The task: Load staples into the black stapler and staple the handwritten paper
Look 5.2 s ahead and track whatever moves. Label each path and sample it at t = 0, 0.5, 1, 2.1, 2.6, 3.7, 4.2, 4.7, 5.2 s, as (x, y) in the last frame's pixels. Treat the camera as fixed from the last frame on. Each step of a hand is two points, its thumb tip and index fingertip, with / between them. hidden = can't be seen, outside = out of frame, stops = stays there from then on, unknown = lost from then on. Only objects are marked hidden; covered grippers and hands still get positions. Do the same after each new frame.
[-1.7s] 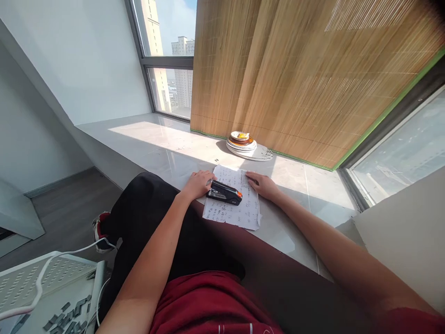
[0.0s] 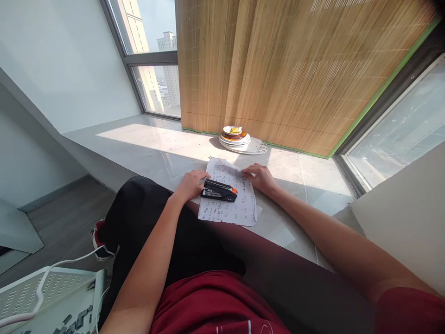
black stapler: (220, 191) (220, 191) (220, 191) (227, 179) stops
left hand: (205, 184)/(212, 178) (205, 183)/(211, 178) (205, 183)/(211, 179) (207, 181)/(211, 178) (207, 181)/(211, 178) (208, 181)/(211, 176) (213, 184)/(213, 176) stops
right hand: (244, 173)/(238, 173) (244, 173)/(239, 174) (245, 175)/(242, 171) (230, 184)/(227, 176) (238, 169)/(239, 178) (244, 172)/(251, 182) stops

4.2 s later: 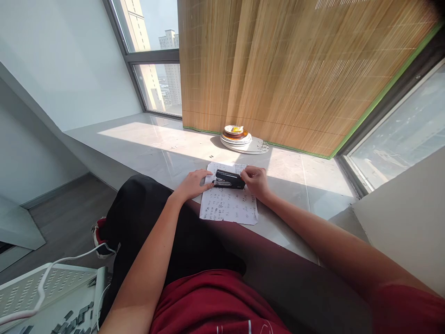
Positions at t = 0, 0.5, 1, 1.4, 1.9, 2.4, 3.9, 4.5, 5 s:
short staple strip: hidden hidden hidden hidden hidden hidden hidden (207, 170) (220, 175)
left hand: (214, 184)/(214, 176) (214, 185)/(214, 176) (214, 185)/(214, 176) (215, 185)/(214, 176) (214, 185)/(214, 176) (185, 157)/(199, 159) (195, 172)/(199, 164) (210, 168)/(207, 166) (226, 172)/(219, 173)
right hand: (244, 173)/(252, 180) (244, 174)/(254, 179) (244, 174)/(253, 179) (244, 174)/(253, 179) (241, 169)/(246, 178) (231, 179)/(230, 174) (231, 178)/(234, 174) (225, 177)/(228, 165) (225, 178)/(221, 179)

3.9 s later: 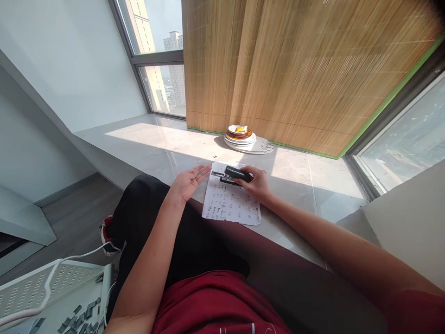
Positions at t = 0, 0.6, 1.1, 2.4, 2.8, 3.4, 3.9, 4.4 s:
short staple strip: hidden (211, 171) (223, 175) (210, 213) (210, 217) (211, 220) (216, 212) (210, 214)
left hand: (198, 173)/(203, 164) (214, 168)/(210, 166) (230, 173)/(223, 174) (213, 161)/(214, 182) (213, 161)/(213, 183) (213, 162)/(213, 186) (213, 161)/(212, 186) (225, 168)/(219, 190)
right hand: (235, 179)/(238, 174) (229, 177)/(231, 165) (229, 178)/(225, 179) (212, 223)/(206, 222) (213, 225)/(206, 228) (213, 230)/(207, 228) (217, 219)/(212, 218) (212, 222)/(205, 227)

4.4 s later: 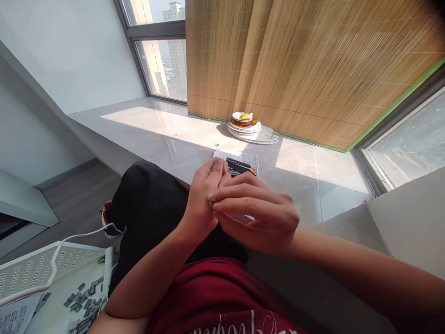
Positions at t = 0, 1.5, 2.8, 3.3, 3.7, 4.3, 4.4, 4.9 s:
black stapler: (240, 168) (240, 168) (240, 168) (247, 165) (251, 167) (242, 167) stops
short staple strip: (211, 203) hidden (273, 156) stops
short staple strip: (217, 146) (217, 146) (217, 146) (217, 146) (215, 151) (218, 163) stops
left hand: (231, 155)/(223, 178) (237, 160)/(230, 181) (219, 144)/(221, 166) (213, 144)/(218, 142) (207, 153)/(210, 153) (217, 163)/(215, 161) (217, 164)/(216, 161) (217, 165)/(219, 165)
right hand: (216, 212)/(209, 217) (219, 217)/(213, 224) (277, 154)/(274, 152) (244, 175)/(239, 161) (241, 177)/(236, 163) stops

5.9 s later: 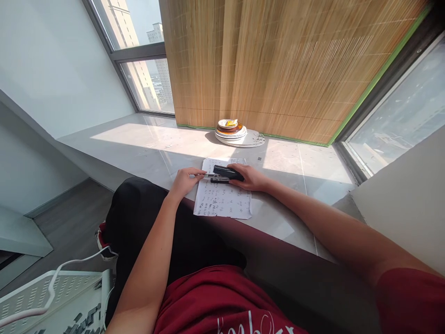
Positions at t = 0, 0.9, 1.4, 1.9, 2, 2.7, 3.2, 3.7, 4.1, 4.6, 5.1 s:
black stapler: (226, 173) (219, 180) (222, 178) (226, 170) (236, 164) (240, 170) (234, 169) stops
handwritten paper: (223, 191) (223, 191) (223, 191) (223, 191) (223, 191) (208, 200) (213, 203) (213, 204) (213, 204) (213, 204) hidden
left hand: (206, 175)/(207, 172) (215, 184)/(213, 177) (216, 180)/(215, 177) (214, 175)/(216, 173) (216, 185)/(219, 180) (219, 188)/(222, 179) (224, 194)/(231, 182) unknown
right hand: (230, 181)/(226, 170) (227, 180)/(224, 173) (228, 177)/(226, 171) (232, 169)/(231, 164) (239, 163)/(239, 159) (241, 170)/(238, 166) (235, 169)/(227, 163) (234, 169)/(225, 165) stops

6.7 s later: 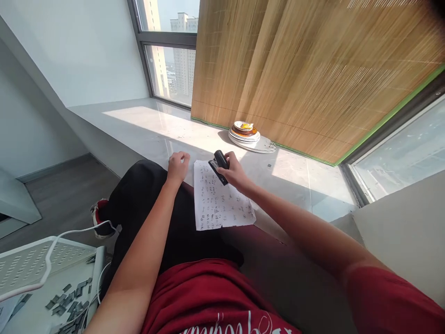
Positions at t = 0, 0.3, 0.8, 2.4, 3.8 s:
black stapler: (220, 166) (233, 172) (268, 178) (228, 166) (229, 170)
handwritten paper: (221, 197) (238, 200) (265, 203) (230, 191) (229, 191)
left hand: (186, 152)/(190, 156) (188, 158)/(190, 162) (188, 160)/(191, 163) (213, 178)/(218, 172) (217, 180)/(212, 167)
right hand: (218, 168)/(224, 160) (230, 176)/(236, 167) (272, 169)/(272, 164) (228, 166)/(225, 164) (238, 171)/(240, 170)

